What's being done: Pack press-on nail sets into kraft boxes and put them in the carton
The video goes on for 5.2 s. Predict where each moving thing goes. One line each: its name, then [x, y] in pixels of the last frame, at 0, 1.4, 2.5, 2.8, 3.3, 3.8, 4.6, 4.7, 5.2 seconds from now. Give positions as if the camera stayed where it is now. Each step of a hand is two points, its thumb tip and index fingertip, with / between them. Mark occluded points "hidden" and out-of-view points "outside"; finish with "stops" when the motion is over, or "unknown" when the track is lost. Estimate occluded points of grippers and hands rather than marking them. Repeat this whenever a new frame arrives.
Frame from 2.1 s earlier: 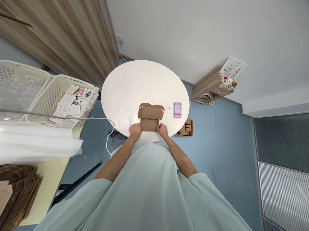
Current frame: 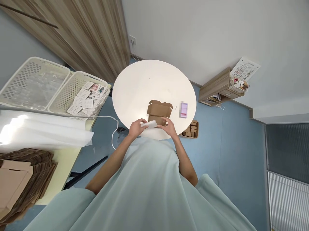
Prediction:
small kraft mailer box: [158, 114] [158, 117] [159, 115] [158, 117] [159, 118] [157, 122] [157, 120] [158, 120] [161, 119]
white foam-wrapped packet: [150, 124] [156, 121] [158, 117] hidden hidden hidden hidden hidden hidden
left hand: [147, 126]/[146, 123] [151, 122]/[151, 120] [151, 113]/[151, 105] [150, 122]/[149, 112] [148, 122]/[151, 117] [146, 130]/[150, 125] [148, 126]/[148, 122] [148, 126]/[148, 122] [152, 119]/[150, 118]
right hand: [158, 125]/[160, 119] [162, 122]/[162, 124] [167, 114]/[168, 110] [165, 123]/[167, 116] [167, 125]/[167, 121] [164, 132]/[164, 127] [166, 128]/[165, 125] [166, 128]/[165, 124] [169, 122]/[167, 123]

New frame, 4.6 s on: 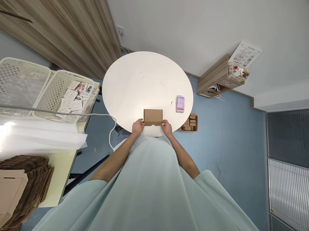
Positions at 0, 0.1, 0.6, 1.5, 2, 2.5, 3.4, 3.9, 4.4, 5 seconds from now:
small kraft mailer box: [153, 117] [153, 117] [156, 116] [157, 122] [157, 122] [157, 123] [162, 123] [178, 137] [200, 141] [205, 129]
left hand: [143, 124]/[144, 120] [143, 123]/[144, 119] [147, 117]/[145, 116] [147, 115]/[147, 121] [149, 123]/[147, 125] [149, 122]/[147, 123] [154, 128]/[153, 125] [168, 142]/[167, 140] [190, 144]/[188, 140] [202, 134]/[200, 129]
right hand: [162, 125]/[162, 121] [162, 124]/[162, 120] [165, 118]/[164, 119] [168, 117]/[167, 124] [167, 123]/[166, 127] [167, 123]/[166, 124] [169, 125]/[169, 126] [186, 144]/[186, 142] [205, 146]/[205, 141] [205, 134]/[204, 130]

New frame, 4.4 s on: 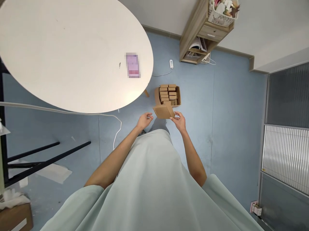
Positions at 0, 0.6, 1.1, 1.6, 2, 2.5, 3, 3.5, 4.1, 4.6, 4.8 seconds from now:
small kraft mailer box: [164, 112] [180, 100] [175, 98] [172, 98] [175, 92] hidden hidden hidden hidden hidden hidden
left hand: [152, 118]/[153, 114] [176, 106]/[175, 101] [172, 104]/[171, 102] [169, 103]/[169, 102] [172, 100]/[171, 99] [165, 99]/[164, 97] [120, 121]/[121, 113] [24, 136]/[31, 126] outside outside outside
right hand: [170, 117]/[173, 112] [182, 105]/[180, 102] [176, 101]/[175, 101] [175, 102]/[173, 100] [180, 103]/[178, 103] [174, 95]/[173, 97] [135, 114]/[136, 114] [66, 119]/[70, 117] outside outside outside

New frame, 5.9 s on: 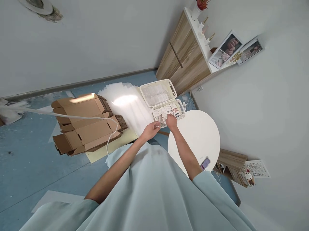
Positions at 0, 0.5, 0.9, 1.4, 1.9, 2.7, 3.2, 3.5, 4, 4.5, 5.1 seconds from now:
card of pink press-on nails: hidden hidden [164, 111] [173, 121] [177, 141] [206, 161] [209, 166] [209, 161] [210, 162] [213, 166] [209, 162]
card of purple press-on nails: hidden hidden hidden hidden [163, 120] [160, 109] stops
left hand: [161, 127]/[161, 124] [152, 121]/[152, 118] [154, 120]/[155, 117] [163, 123]/[161, 123] [168, 121]/[164, 123] [207, 163]/[202, 161] [212, 166]/[208, 167] [210, 165]/[204, 160] [211, 163]/[205, 157] [213, 167]/[211, 164] [210, 167]/[205, 159]
right hand: [168, 118]/[168, 116] [167, 118]/[166, 114] [169, 113]/[169, 113] [174, 120]/[174, 119] [180, 139]/[179, 139] [209, 162]/[207, 159] [213, 166]/[209, 162] [214, 163]/[210, 162] [215, 162]/[212, 162] [220, 168]/[215, 166] [215, 165]/[211, 164]

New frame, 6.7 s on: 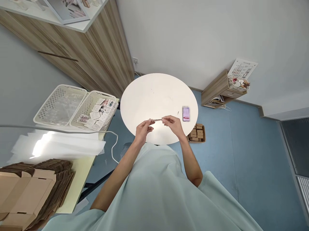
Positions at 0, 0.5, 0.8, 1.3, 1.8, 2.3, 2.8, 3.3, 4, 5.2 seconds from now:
card of pink press-on nails: [157, 120] [159, 121] [159, 120] [157, 119] [144, 121] [139, 123] stops
clear hinged plastic case: hidden hidden hidden hidden hidden hidden hidden hidden [73, 112] [142, 115]
left hand: [152, 118]/[153, 121] [154, 116]/[155, 116] [154, 115]/[156, 115] [152, 118]/[152, 121] [137, 118]/[138, 123] [112, 114]/[116, 120] [76, 113]/[86, 116] [52, 121]/[66, 121] [55, 121]/[67, 120] [139, 113]/[138, 113]
right hand: [162, 120]/[162, 119] [164, 125]/[163, 123] [165, 123]/[165, 121] [163, 114]/[162, 116] [140, 122]/[140, 109] [134, 122]/[135, 111] [91, 108]/[93, 99] [72, 116]/[76, 109] [69, 118]/[75, 117] [140, 121]/[142, 109]

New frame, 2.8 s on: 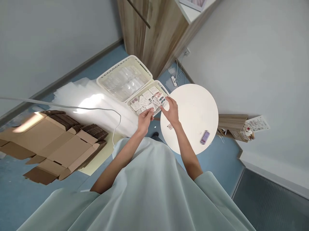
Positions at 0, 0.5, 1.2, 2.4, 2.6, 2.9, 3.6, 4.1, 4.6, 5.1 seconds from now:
clear hinged plastic case: hidden hidden [132, 89] [188, 131] [191, 135] [191, 141] [189, 144] [188, 142] [186, 137] [174, 132]
left hand: [154, 109]/[154, 110] [132, 103]/[135, 104] [133, 104]/[136, 104] [191, 131]/[185, 125] [194, 137]/[188, 128] [194, 145]/[189, 133] [193, 148]/[186, 136] [189, 145]/[183, 132] [185, 141]/[182, 129] [175, 134]/[172, 126]
right hand: [160, 105]/[163, 97] [128, 92]/[133, 85] [127, 93]/[131, 94] [184, 134]/[190, 125] [187, 138]/[192, 129] [193, 147]/[191, 136] [192, 151]/[189, 140] [194, 147]/[189, 141] [193, 136]/[187, 135] [179, 124]/[176, 125]

